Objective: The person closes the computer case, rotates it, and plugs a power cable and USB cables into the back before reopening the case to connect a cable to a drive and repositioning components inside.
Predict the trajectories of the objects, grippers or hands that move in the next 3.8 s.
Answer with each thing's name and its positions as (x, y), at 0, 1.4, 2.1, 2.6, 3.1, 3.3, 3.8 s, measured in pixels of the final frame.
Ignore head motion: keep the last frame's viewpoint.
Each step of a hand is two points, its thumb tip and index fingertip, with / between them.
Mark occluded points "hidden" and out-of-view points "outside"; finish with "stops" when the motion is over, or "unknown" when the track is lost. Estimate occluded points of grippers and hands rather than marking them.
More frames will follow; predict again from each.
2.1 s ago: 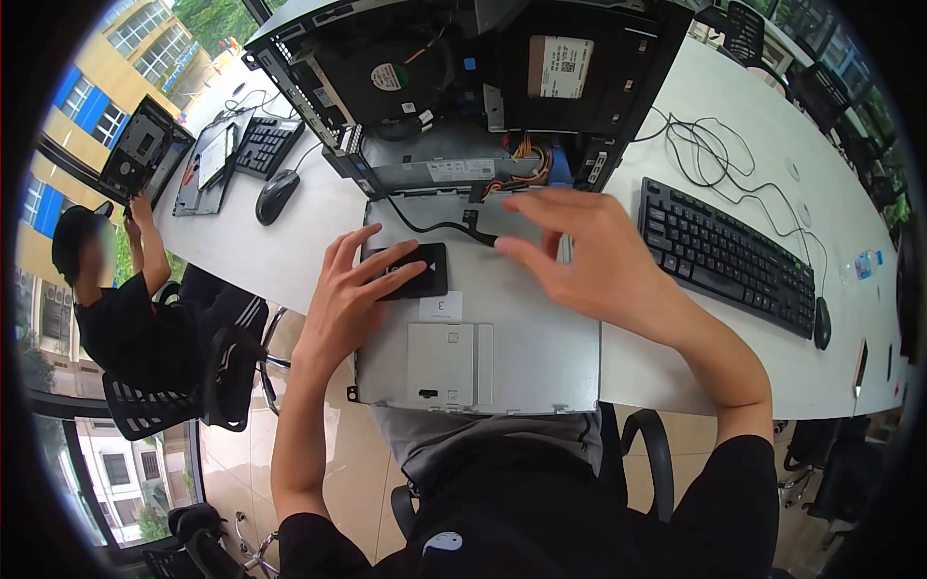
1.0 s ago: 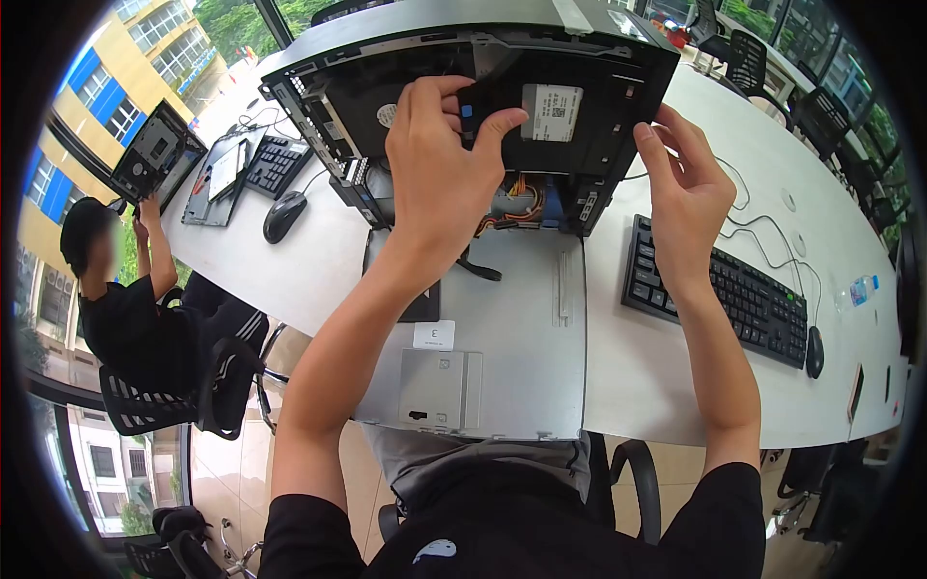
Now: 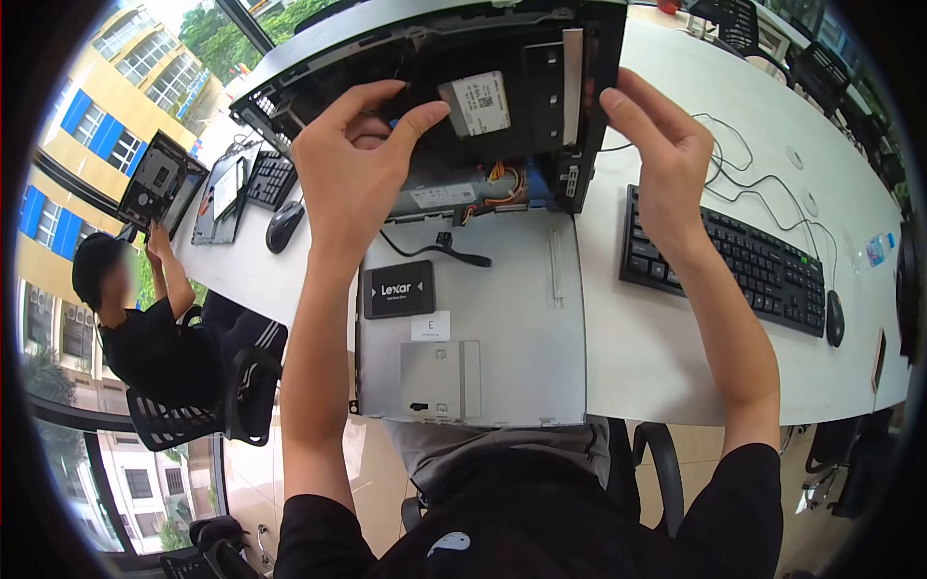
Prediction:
black desktop computer case: (442, 104) (429, 160) stops
black optical drive with blue tab: (485, 104) (505, 299) (489, 285) (485, 294) (470, 294) (468, 297) (482, 289)
black SATA data cable: (437, 250) (450, 255) (432, 224) (413, 236) stops
left hand: (436, 117)/(395, 98) (431, 262)/(430, 241) (443, 229)/(422, 220) (451, 323)/(474, 306) (428, 316)/(459, 300) (441, 321)/(466, 310) (462, 332)/(485, 312)
right hand: (608, 96)/(602, 72) (569, 341)/(505, 246) (555, 325)/(492, 239) (557, 341)/(488, 246) (568, 310)/(520, 259) (550, 339)/(504, 281) (544, 332)/(500, 238)

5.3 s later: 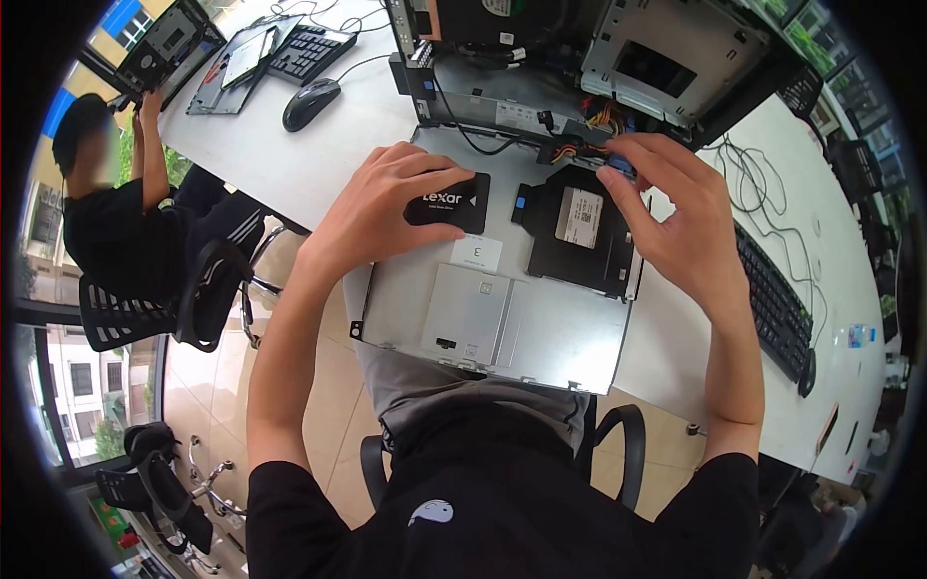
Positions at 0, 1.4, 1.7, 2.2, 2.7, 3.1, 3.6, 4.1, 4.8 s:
black Lexar SSD: (446, 201) (458, 170) (456, 171) (450, 176) (434, 152) (437, 161) (434, 165) (476, 141) (482, 144)
black SATA data cable: (490, 149) (500, 157) (499, 157) (491, 163) (489, 153) (498, 164) (504, 166) (529, 136) hidden
left hand: (448, 233)/(466, 174) (455, 210)/(462, 132) (455, 212)/(462, 133) (453, 216)/(452, 136) (416, 174)/(421, 117) (417, 164)/(417, 116) (445, 210)/(427, 117) (497, 181)/(481, 101) (496, 183)/(486, 102)
right hand: (606, 178)/(617, 151) (514, 178)/(508, 147) (512, 178)/(506, 148) (503, 177)/(496, 163) (558, 158)/(567, 116) (575, 189)/(571, 136) (569, 158)/(570, 131) (559, 168)/(559, 140) (558, 173)/(556, 144)

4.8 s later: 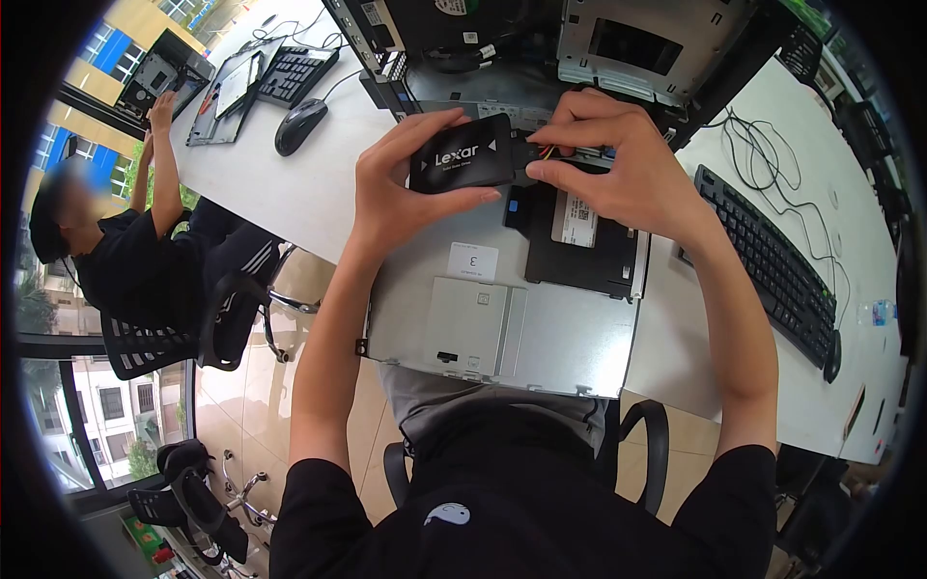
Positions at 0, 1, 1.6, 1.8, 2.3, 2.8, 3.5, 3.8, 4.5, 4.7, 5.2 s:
black desktop computer case: (543, 51) (543, 51) (543, 51) (543, 51) (543, 51) (543, 51) (543, 51) (543, 51) (551, 20) (553, 12) (545, 14)
black optical drive with blue tab: (575, 232) (575, 232) (575, 232) (575, 232) (575, 232) (575, 232) (575, 232) (580, 224) (704, 155) (699, 62) (635, 35)
black Lexar SSD: (459, 153) (459, 157) (460, 163) (475, 135) (465, 87) (484, 93) stops
multicolored SATA power cable: (550, 151) (558, 150) (553, 150) (558, 127) (555, 100) (539, 118) (555, 122) stops
left hand: (481, 190)/(460, 108) (490, 193)/(466, 117) (482, 198)/(475, 142) (444, 166)/(461, 141) (435, 110)/(450, 96) (469, 131)/(472, 102) (497, 162)/(508, 120) (494, 4)/outside outside outside (561, 46)/outside
right hand: (541, 174)/(537, 143) (547, 168)/(538, 155) (541, 166)/(533, 149) (547, 146)/(544, 125) (569, 112)/(582, 88) (572, 138)/(576, 120) (615, 305)/(621, 173) (609, 304)/(623, 177) (713, 263)/(774, 117) (711, 168)/(756, 37) (666, 127)/(681, 11)

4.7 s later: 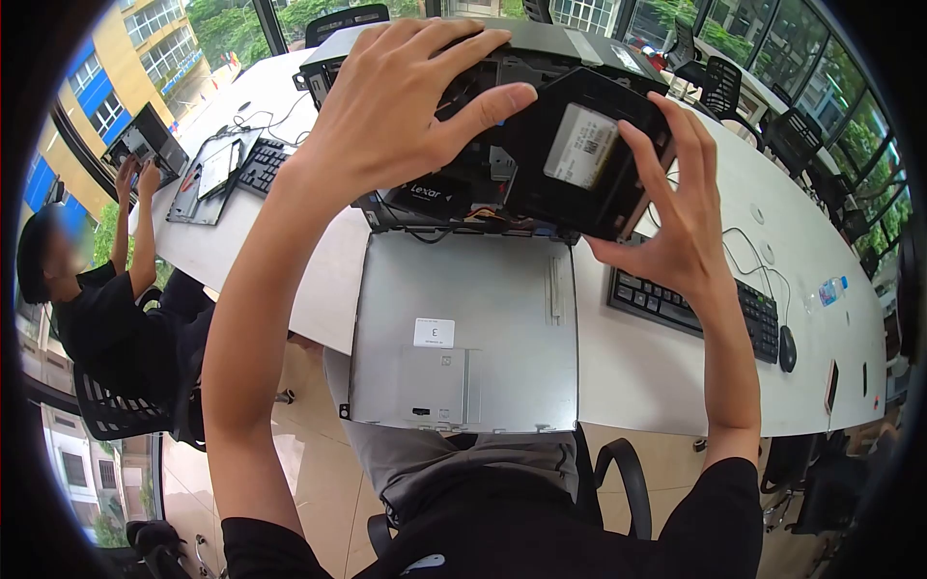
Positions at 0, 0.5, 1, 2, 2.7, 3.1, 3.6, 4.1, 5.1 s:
black desktop computer case: (485, 127) (480, 128) (483, 127) (488, 131) (492, 133) (491, 130) (479, 131) (478, 150) (478, 150)
black optical drive with blue tab: (584, 152) (543, 138) (542, 136) (551, 133) (552, 132) (555, 133) stops
left hand: (512, 108)/(495, 31) (488, 159)/(508, 34) (478, 152)/(504, 35) (491, 139)/(505, 38) (501, 142)/(507, 39) (506, 149)/(519, 39) (508, 141)/(510, 38) (427, 263)/(433, 251) (426, 241)/(429, 217)
right hand: (607, 225)/(616, 124) (575, 202)/(569, 117) (573, 196)/(572, 112) (600, 175)/(668, 112) (590, 187)/(605, 125) (591, 185)/(601, 133) (611, 168)/(619, 120) (644, 167)/(639, 153) (523, 397)/(534, 362)

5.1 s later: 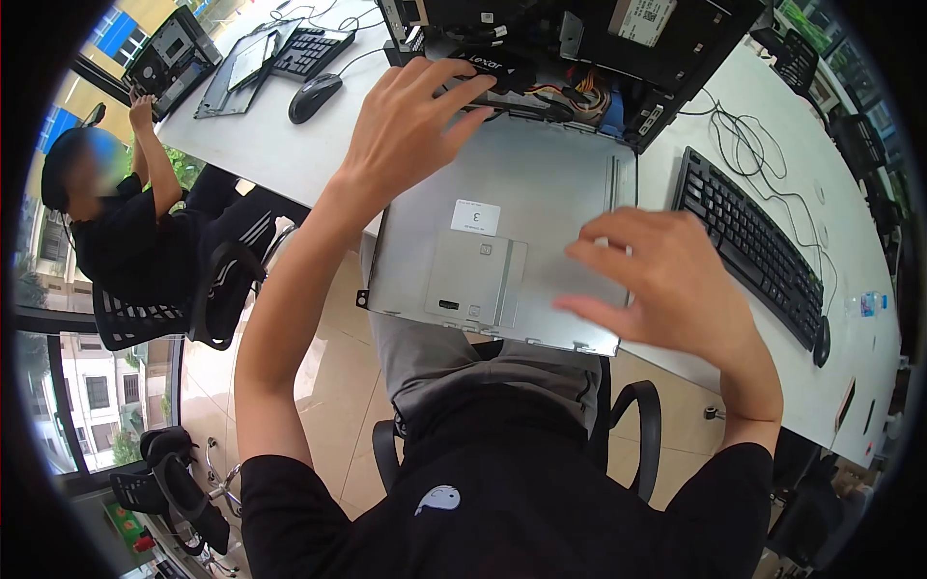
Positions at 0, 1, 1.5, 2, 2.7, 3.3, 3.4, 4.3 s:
black desktop computer case: (558, 43) (558, 43) (558, 43) (558, 43) (546, 2) (548, 7) stops
computer case side panel: (504, 232) (511, 210) (532, 94) (538, 45) (541, 37) stops
left hand: (480, 110)/(486, 83) (382, 329)/(374, 301) (314, 62)/(308, 28) outside outside outside outside outside
right hand: (574, 303)/(592, 262) (627, 342)/(617, 332) (729, 127)/(763, 104) (734, 30)/(731, 19) outside outside outside outside

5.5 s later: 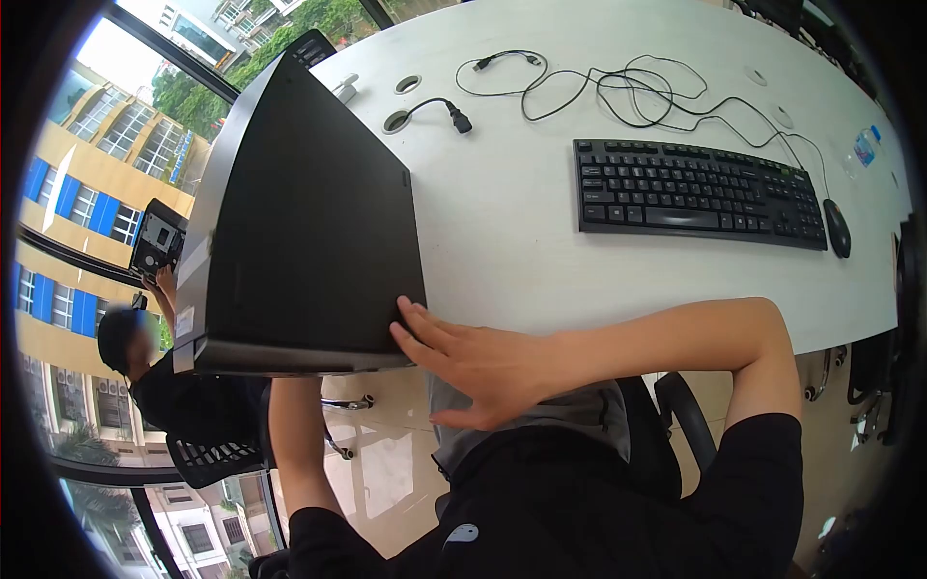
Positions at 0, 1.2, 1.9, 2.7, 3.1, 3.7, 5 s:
black desktop computer case: (297, 232) (318, 194) (306, 185) (325, 157) (312, 167) (296, 166) (298, 175)
computer case side panel: (322, 232) (323, 194) (299, 209) (324, 165) (319, 168) (305, 162) (308, 171)
black power cord: (446, 110) (449, 117) (414, 154) (412, 151) (416, 142) stops
black USB cable: (601, 84) (601, 84) (601, 84) (601, 84) (601, 84) (532, 77) (479, 60)
left hand: (280, 182)/(302, 174) (275, 155)/(259, 84) (259, 160)/(206, 128) (282, 118)/(242, 81) (258, 150)/(247, 83) (256, 155)/(255, 77) (260, 155)/(256, 76)
right hand: (434, 406)/(397, 329) (469, 122)/(461, 125) (419, 168)/(429, 169) (425, 162)/(439, 164) (416, 135)/(410, 134) (496, 43)/(500, 46) (427, 2)/(426, 4)

